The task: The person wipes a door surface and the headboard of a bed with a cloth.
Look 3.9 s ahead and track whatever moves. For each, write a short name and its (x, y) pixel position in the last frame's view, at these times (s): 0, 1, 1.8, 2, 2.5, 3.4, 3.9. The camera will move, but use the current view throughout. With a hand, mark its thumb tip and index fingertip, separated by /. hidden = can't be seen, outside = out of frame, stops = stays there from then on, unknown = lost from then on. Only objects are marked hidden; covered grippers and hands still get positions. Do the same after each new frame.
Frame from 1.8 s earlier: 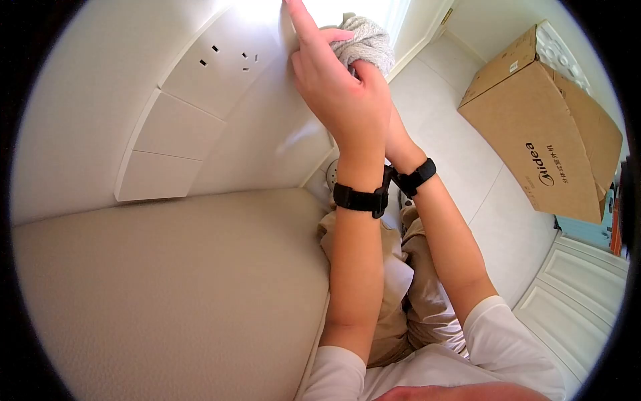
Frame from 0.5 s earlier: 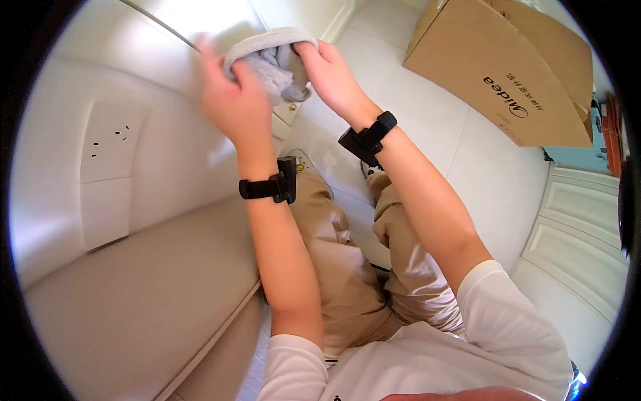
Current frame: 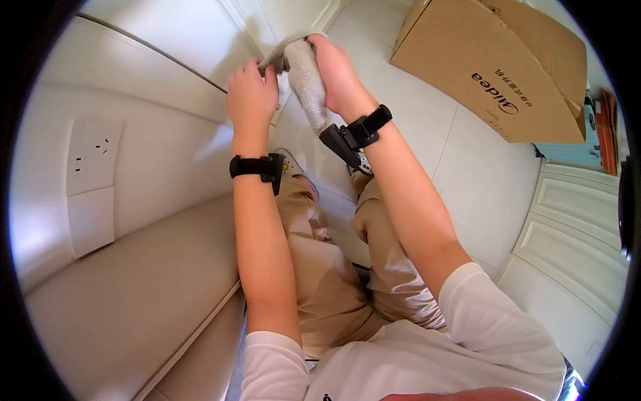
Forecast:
grey cleaning cloth: (303, 72) (299, 57) (290, 65) (296, 67) (291, 56) (283, 79) (276, 61)
left hand: (269, 67)/(258, 63) (265, 72)/(270, 80) (252, 56)/(253, 58) (270, 71)/(251, 62) (297, 86)/(291, 61) (235, 59)/(233, 58) (220, 54)/(224, 52)
right hand: (312, 36)/(293, 49) (315, 24)/(296, 36) (316, 26)/(298, 37) (310, 37)/(299, 45) (315, 30)/(296, 40) (348, 29)/(341, 32) (342, 28)/(336, 24)

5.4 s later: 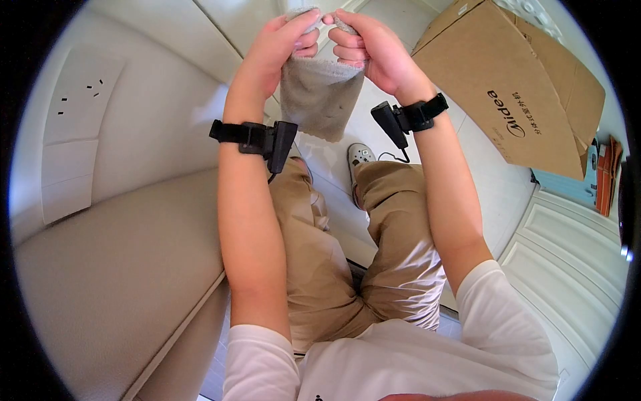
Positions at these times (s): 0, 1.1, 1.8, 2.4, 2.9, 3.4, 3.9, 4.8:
grey cleaning cloth: (320, 92) (323, 78) (329, 86) (326, 88) (337, 77) (333, 82) (327, 66) (333, 57)
left hand: (311, 11)/(327, 22) (308, 19)/(316, 33) (337, 32)/(335, 40) (322, 31)/(322, 41) (300, 24)/(301, 30) (300, 28)/(311, 30) (295, 33)/(302, 26) (266, 31)/(268, 23)
right hand: (339, 16)/(335, 29) (333, 21)/(322, 36) (334, 26)/(336, 47) (335, 46)/(336, 60) (337, 42)/(331, 52) (340, 33)/(333, 41) (348, 32)/(338, 36) (402, 18)/(406, 18)

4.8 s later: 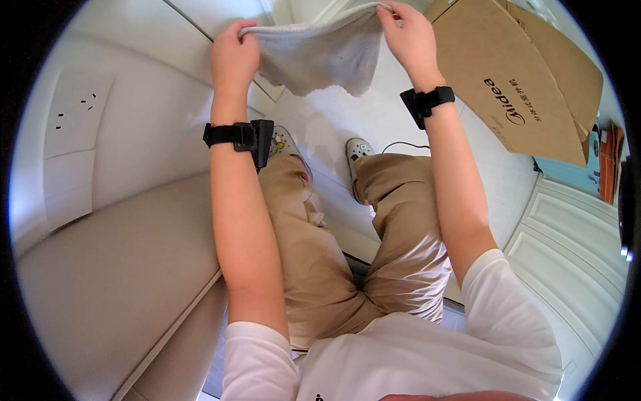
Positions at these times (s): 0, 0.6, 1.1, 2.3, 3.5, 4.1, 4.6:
grey cleaning cloth: (319, 54) (329, 42) (333, 46) (348, 57) (324, 56) (314, 60) (330, 56)
left hand: (251, 33)/(253, 25) (252, 26)/(253, 23) (255, 30)/(257, 26) (198, 16)/(220, 42) (202, 17)/outside (212, 16)/outside (213, 17)/outside
right hand: (385, 9)/(389, 9) (408, 16)/(415, 15) (408, 18)/(411, 19) (383, 17)/(385, 16) (326, 22)/(326, 25) (330, 21)/(330, 23) (332, 22)/(333, 23)

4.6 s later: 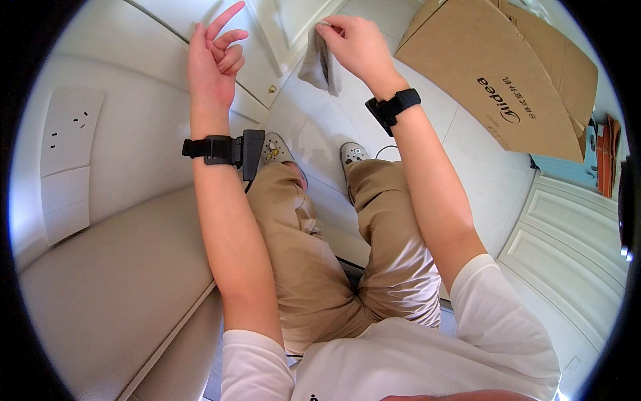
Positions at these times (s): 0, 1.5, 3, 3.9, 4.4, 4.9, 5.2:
grey cleaning cloth: (319, 62) (308, 64) (215, 90) (282, 43) (299, 78) (301, 86) (305, 86)
left hand: (201, 27)/(236, 8) (211, 26)/(249, 16) (244, 54)/(236, 57) (301, 79)/(296, 65) (190, 24)/(214, 57) (174, 29)/(204, 60) (177, 29)/(206, 56)
right hand: (321, 28)/(322, 29) (318, 26)/(325, 22) (233, 126)/(251, 124) (306, 12)/(287, 20) (302, 27)/(302, 37) (291, 45)/(296, 49) (295, 47)/(298, 51)

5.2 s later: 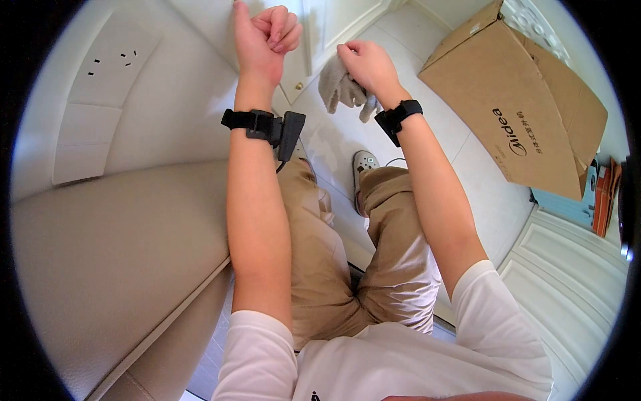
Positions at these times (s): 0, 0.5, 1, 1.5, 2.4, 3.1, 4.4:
grey cleaning cloth: (343, 86) (346, 86) (349, 86) (350, 85) (352, 88) (353, 88) (362, 123)
left hand: (244, 2)/(267, 35) (245, 2)/(266, 35) outside/(259, 35) outside/(258, 35) outside (237, 1)/outside (243, 5)/outside
right hand: (342, 48)/(342, 53) (345, 49)/(345, 54) (347, 49)/(347, 55) (350, 49)/(349, 54) (350, 51)/(352, 57) (352, 51)/(352, 59) (351, 109)/(361, 104)

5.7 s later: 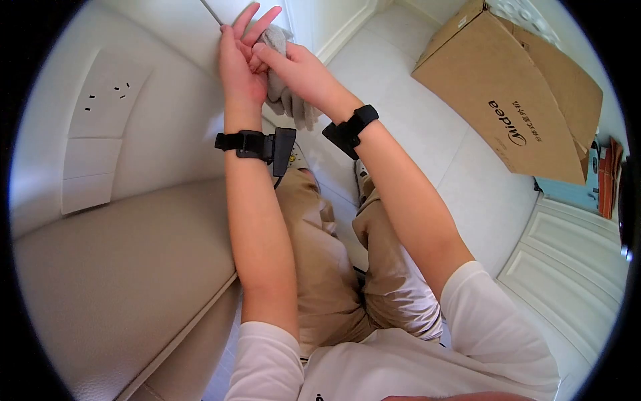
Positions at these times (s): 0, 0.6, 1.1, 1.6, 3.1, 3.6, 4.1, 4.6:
grey cleaning cloth: (282, 82) (281, 95) (286, 99) (286, 92) (283, 76) (286, 62) (299, 63) (303, 75)
left hand: (229, 21)/(259, 3) (224, 27)/(249, 5) (228, 29)/(257, 7) (228, 31)/(257, 8) (236, 30)/(263, 12) (237, 26)/(262, 9) (251, 21)/(266, 8) (283, 29)/(305, 41)
right hand: (255, 51)/(252, 64) (251, 70)/(259, 72) (251, 73)/(268, 81) (256, 68)/(272, 75) (265, 63)/(265, 69) (270, 54)/(277, 64) (287, 30)/(288, 44) (294, 27)/(295, 47)

